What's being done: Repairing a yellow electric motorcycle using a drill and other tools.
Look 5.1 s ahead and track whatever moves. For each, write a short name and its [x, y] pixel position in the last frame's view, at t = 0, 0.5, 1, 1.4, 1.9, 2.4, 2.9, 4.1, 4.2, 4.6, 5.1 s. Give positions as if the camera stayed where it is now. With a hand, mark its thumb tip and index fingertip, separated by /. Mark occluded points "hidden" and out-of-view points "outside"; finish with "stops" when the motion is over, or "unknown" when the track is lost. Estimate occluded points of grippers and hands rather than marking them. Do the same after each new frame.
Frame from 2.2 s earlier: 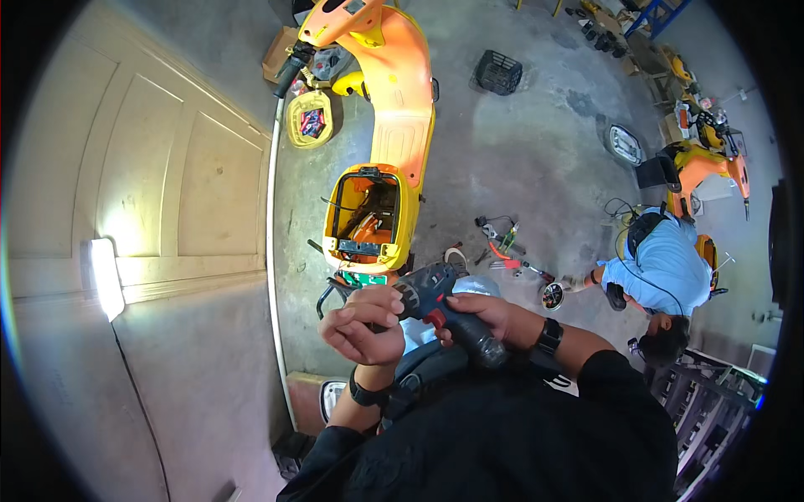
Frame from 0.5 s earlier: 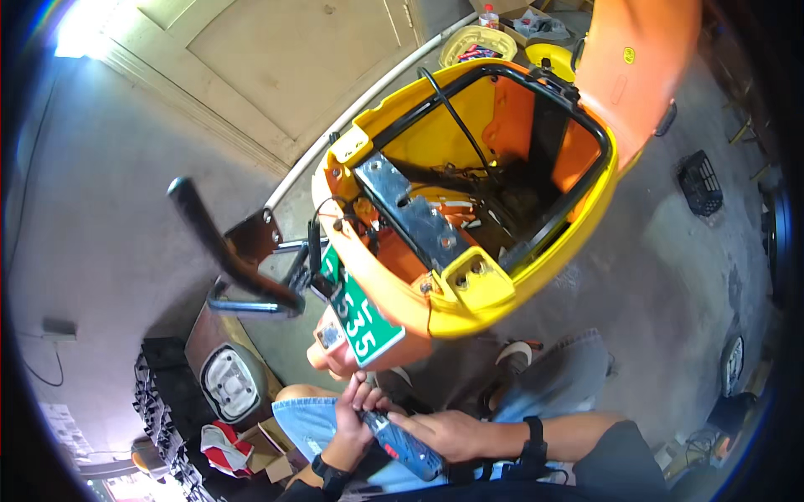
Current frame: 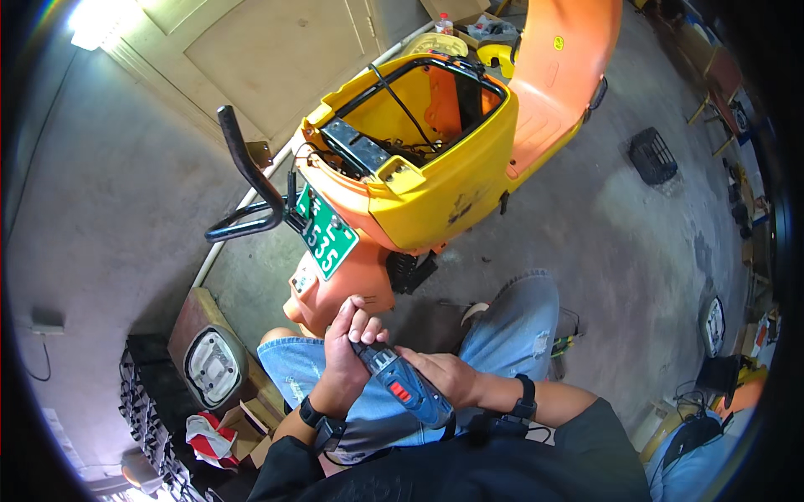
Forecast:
blue and black cordless drill: [407, 384] [430, 388] [446, 388] [433, 385] [411, 384] [406, 377] [414, 375] [431, 340] [432, 337] [429, 358] [422, 352]
left hand: [344, 301]/[356, 302] [379, 306]/[393, 307] [403, 301]/[419, 310] [388, 301]/[399, 311] [355, 300]/[365, 315] [354, 294]/[362, 308] [368, 302]/[376, 318] [391, 310]/[403, 315] [389, 309]/[400, 314] [408, 321]/[417, 325] [414, 317]/[410, 316]
right hand: [414, 381]/[403, 346] [437, 385]/[429, 353] [450, 382]/[445, 350] [441, 381]/[435, 348] [420, 389]/[418, 347] [417, 386]/[410, 342] [424, 378]/[412, 341] [427, 362]/[431, 336] [428, 357]/[434, 333] [441, 375]/[425, 336] [447, 352]/[421, 323]

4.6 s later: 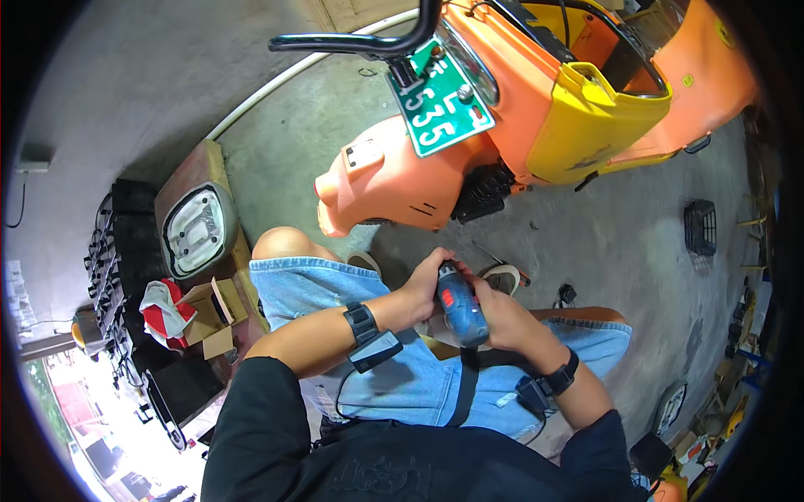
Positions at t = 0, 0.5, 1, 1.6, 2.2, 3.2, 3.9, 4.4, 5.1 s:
blue and black cordless drill: [460, 305] [447, 295] [448, 289] [446, 289] [445, 291] [441, 287] [436, 298] [502, 261] [549, 252]
left hand: [453, 254]/[460, 263] [455, 253]/[448, 248] [453, 245]/[443, 238] [452, 247]/[442, 237] [452, 247]/[443, 242] [426, 224]/[435, 232] [421, 226]/[424, 235] [432, 242]/[435, 241] [511, 204]/[513, 211]
right hand: [467, 331]/[468, 278] [473, 305]/[461, 262] [472, 300]/[461, 254] [470, 300]/[458, 257] [466, 297]/[457, 257] [465, 301]/[456, 264] [464, 310]/[452, 273] [490, 284]/[499, 257] [541, 253]/[531, 246]

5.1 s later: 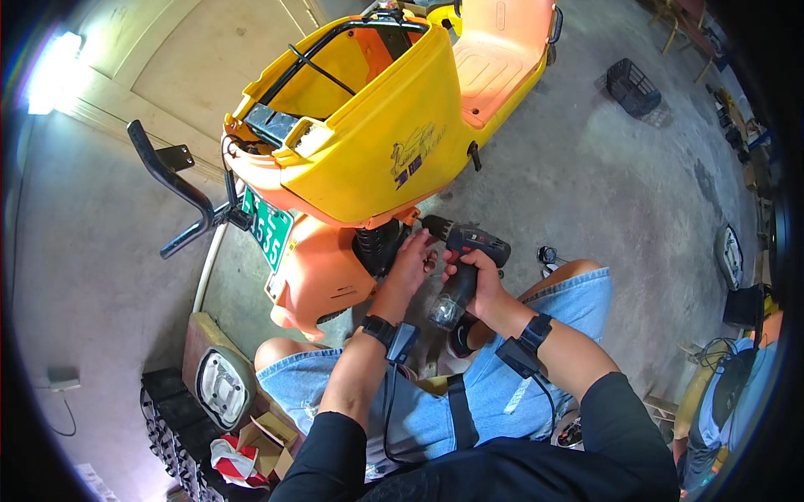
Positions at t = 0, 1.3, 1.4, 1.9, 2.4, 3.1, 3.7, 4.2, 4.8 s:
blue and black cordless drill: [471, 248] [464, 244] [465, 244] [465, 244] [465, 242] [474, 249] [428, 276] [423, 279] [399, 319]
left hand: [422, 230]/[431, 233] [425, 229]/[425, 219] [427, 230]/[428, 220] [419, 230]/[423, 222] [414, 224]/[423, 221] [410, 213]/[429, 214] [337, 263]/[355, 245] [328, 261]/[359, 256] [350, 262]/[368, 274]
right hand: [464, 255]/[451, 256] [462, 252]/[449, 252] [463, 251]/[448, 252] [463, 250]/[454, 250] [463, 249]/[450, 250] [459, 259]/[450, 263] [434, 305]/[407, 307] [426, 307]/[414, 318] [406, 345]/[391, 286]

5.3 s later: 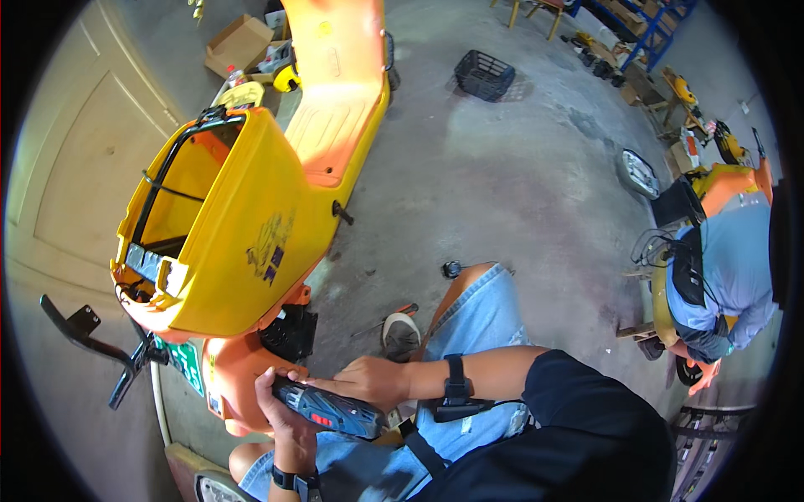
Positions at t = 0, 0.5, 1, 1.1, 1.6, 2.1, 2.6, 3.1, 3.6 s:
blue and black cordless drill: [329, 409] [339, 411] [348, 357] [350, 348] [365, 323] [368, 302] stops
left hand: [268, 372]/[282, 374] [289, 374]/[294, 379] [282, 349]/[301, 342] [289, 342]/[313, 333] [325, 309]/[333, 316] [326, 294]/[332, 292] [325, 295]/[329, 294] [323, 297]/[318, 293] [319, 297]/[318, 292]
right hand: [349, 408]/[309, 381] [356, 399]/[319, 389] [349, 385]/[332, 360] [348, 371]/[335, 351] [370, 329]/[356, 338] [362, 308]/[354, 312] stops

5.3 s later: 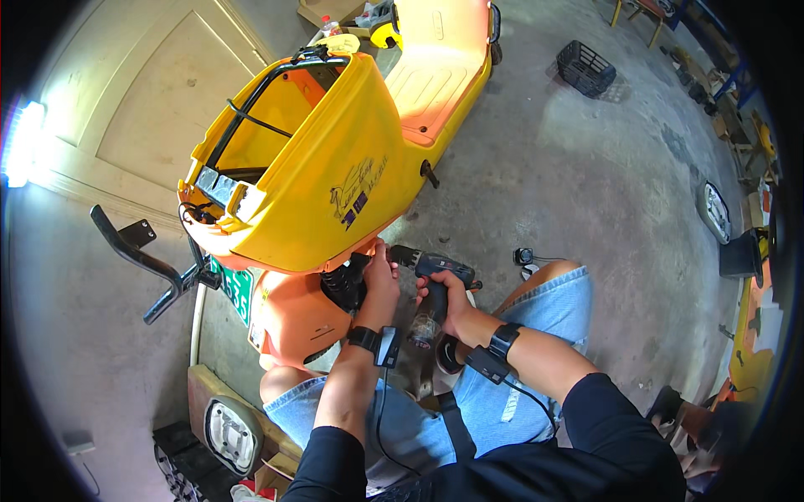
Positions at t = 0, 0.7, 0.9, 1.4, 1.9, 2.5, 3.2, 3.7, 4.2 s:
blue and black cordless drill: [436, 270] [436, 270] [433, 272] [457, 270] [446, 271] [444, 274] [444, 284] [445, 287] [450, 278]
left hand: [377, 239]/[388, 247] [381, 242]/[388, 244] [380, 242]/[387, 242] [377, 250]/[386, 253] [308, 367]/[311, 373] [371, 496]/[371, 495] [368, 466]/[373, 463] [368, 458]/[373, 455] [438, 459]/[439, 459]
right hand: [434, 275]/[425, 279] [433, 275]/[423, 280] [428, 278]/[417, 284] [453, 272]/[442, 276] [441, 269]/[431, 273] [443, 258]/[437, 265] [427, 276]/[422, 283] [420, 277]/[417, 286] [427, 279]/[421, 290]

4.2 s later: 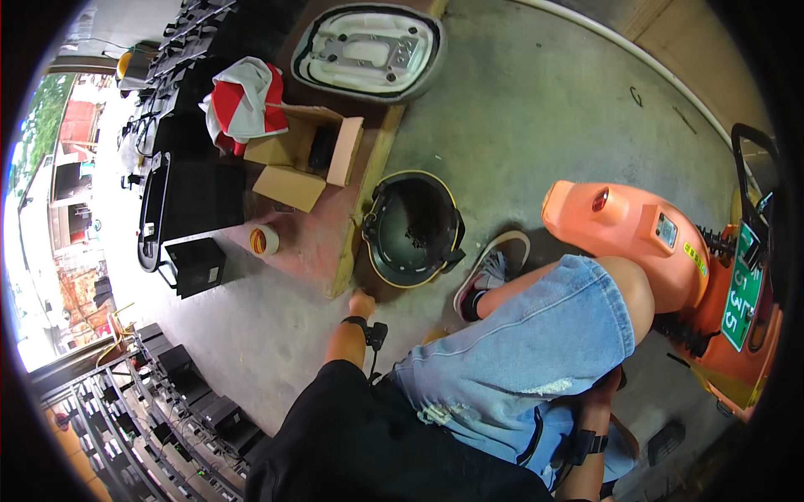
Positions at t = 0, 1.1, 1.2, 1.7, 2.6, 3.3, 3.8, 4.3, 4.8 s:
blue and black cordless drill: [616, 379] [592, 366] [593, 366] [589, 357] [595, 342] [629, 351] [624, 321] [630, 308] [644, 307]
left hand: [368, 310]/[367, 309] [392, 255]/[376, 251] [397, 255]/[381, 255] [386, 244]/[380, 231] [471, 128]/[485, 125] [597, 260]/[599, 263] [616, 219]/[611, 222] [629, 265]/[624, 253] [628, 295]/[624, 274]
right hand: [618, 355]/[604, 340] [612, 349]/[604, 345] [612, 349]/[605, 345] [603, 349]/[597, 343] [604, 330]/[600, 328] [638, 337]/[635, 336] [637, 313]/[622, 302] [646, 304]/[626, 294] [655, 311]/[633, 297]

